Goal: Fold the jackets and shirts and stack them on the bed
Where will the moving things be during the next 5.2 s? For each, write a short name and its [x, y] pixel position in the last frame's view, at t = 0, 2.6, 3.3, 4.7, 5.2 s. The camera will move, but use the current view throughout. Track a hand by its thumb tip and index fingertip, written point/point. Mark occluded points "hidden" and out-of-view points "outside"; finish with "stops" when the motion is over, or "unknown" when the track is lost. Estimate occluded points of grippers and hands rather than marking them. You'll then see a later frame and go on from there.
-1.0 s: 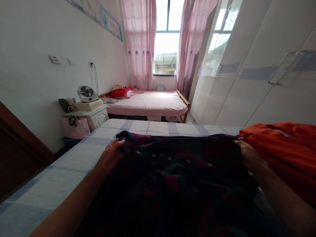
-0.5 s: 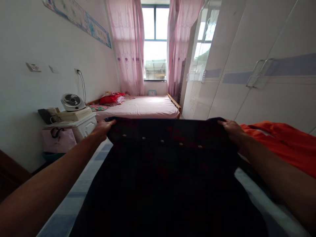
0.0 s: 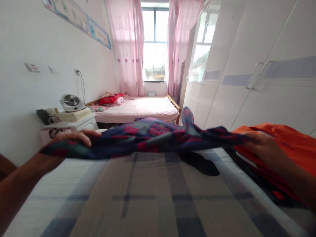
dark navy and red patterned shirt: [153, 136] [155, 203] [164, 190] [152, 195] [156, 170]
right hand: [230, 136]/[223, 136] outside [203, 147]/[201, 143] outside/[226, 230] [250, 155]/[244, 156]

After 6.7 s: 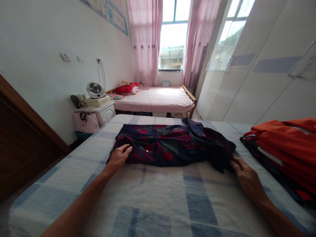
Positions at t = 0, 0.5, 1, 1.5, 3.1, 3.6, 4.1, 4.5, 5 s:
dark navy and red patterned shirt: [170, 145] [174, 145] [172, 147] [172, 147] [163, 167] [161, 165] [164, 151] [164, 148] [170, 168]
left hand: [132, 148]/[132, 146] [130, 144]/[135, 144] [116, 148]/[115, 154] [125, 142]/[124, 140] unknown
right hand: [231, 160]/[228, 158] [231, 161]/[227, 158] [234, 154]/[231, 152] [225, 155]/[223, 155] [216, 173]/[214, 167] [251, 162]/[237, 151] [234, 174]/[235, 167] [254, 152]/[244, 147] [265, 205]/[257, 200]

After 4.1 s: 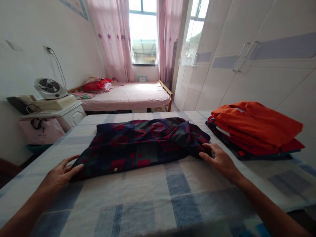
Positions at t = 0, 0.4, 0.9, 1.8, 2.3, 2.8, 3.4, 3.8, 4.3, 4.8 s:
dark navy and red patterned shirt: [143, 145] [141, 141] [149, 159] [141, 156] [142, 156] [148, 155] [150, 156] [153, 153] [157, 150] [150, 154]
right hand: [201, 151]/[201, 145] [211, 130]/[205, 128] [220, 167]/[216, 165] [182, 117]/[180, 116] [207, 155]/[208, 158] [210, 152]/[207, 144] [193, 158]/[192, 162] [193, 158]/[192, 161] [193, 158]/[193, 161] [196, 157]/[194, 152]

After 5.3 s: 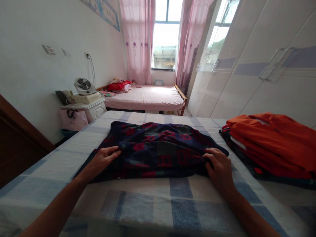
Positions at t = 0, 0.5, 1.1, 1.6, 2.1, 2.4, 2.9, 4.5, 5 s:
dark navy and red patterned shirt: [158, 150] [155, 150] [156, 153] [153, 151] [152, 151] [153, 151] [152, 152] [152, 157] [154, 156]
left hand: [121, 153]/[122, 152] [120, 158]/[125, 148] [116, 129]/[121, 123] [116, 117]/[116, 120] [119, 125]/[118, 125] [120, 122]/[121, 121] [117, 127]/[119, 126] [117, 138]/[120, 136] [121, 143]/[123, 137]
right hand: [208, 161]/[203, 157] [201, 169]/[196, 164] [193, 125]/[193, 126] [191, 120]/[190, 120] [183, 126]/[182, 125] [185, 125]/[183, 121] [181, 122]/[180, 125] [175, 126]/[178, 130] [200, 122]/[197, 122]

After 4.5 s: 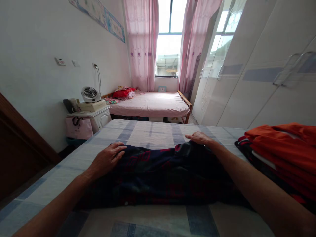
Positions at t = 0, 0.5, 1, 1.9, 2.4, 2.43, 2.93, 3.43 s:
left hand: [124, 153]/[127, 150] [128, 158]/[129, 150] [123, 150]/[127, 144] [120, 145]/[116, 149] [148, 143]/[148, 142] [154, 144]/[154, 142] [170, 138]/[170, 138] [122, 190]/[125, 185]
right hand: [186, 138]/[191, 142] [221, 137]/[216, 136] [225, 157]/[214, 147] [211, 139]/[210, 141] [223, 156]/[216, 152] [223, 155]/[216, 151] [219, 157]/[208, 151] [225, 161]/[212, 153]

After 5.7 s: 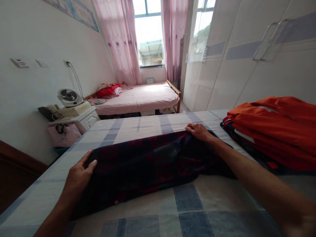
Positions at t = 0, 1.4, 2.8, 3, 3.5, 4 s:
dark navy and red patterned shirt: [151, 166] [157, 165] [170, 160] [197, 154] [192, 155] [185, 142]
right hand: [185, 128]/[186, 131] [226, 146]/[222, 142] [192, 131]/[179, 131] [230, 125]/[208, 132] [219, 137]/[215, 127] [222, 131]/[215, 124]

